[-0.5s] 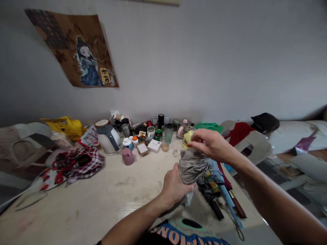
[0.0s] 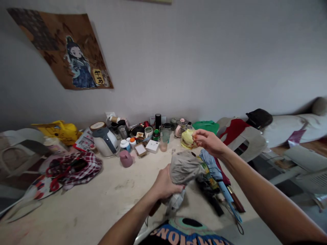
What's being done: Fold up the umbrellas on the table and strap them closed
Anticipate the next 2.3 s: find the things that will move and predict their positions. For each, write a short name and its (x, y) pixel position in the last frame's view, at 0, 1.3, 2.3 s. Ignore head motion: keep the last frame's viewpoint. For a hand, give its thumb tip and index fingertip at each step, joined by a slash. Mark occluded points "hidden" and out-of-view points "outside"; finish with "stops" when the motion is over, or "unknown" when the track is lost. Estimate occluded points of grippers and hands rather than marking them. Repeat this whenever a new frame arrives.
left hand: (182, 184)/(178, 166) (185, 178)/(173, 164) (190, 186)/(186, 167)
right hand: (193, 137)/(193, 137) (185, 157)/(190, 147) (178, 158)/(182, 152)

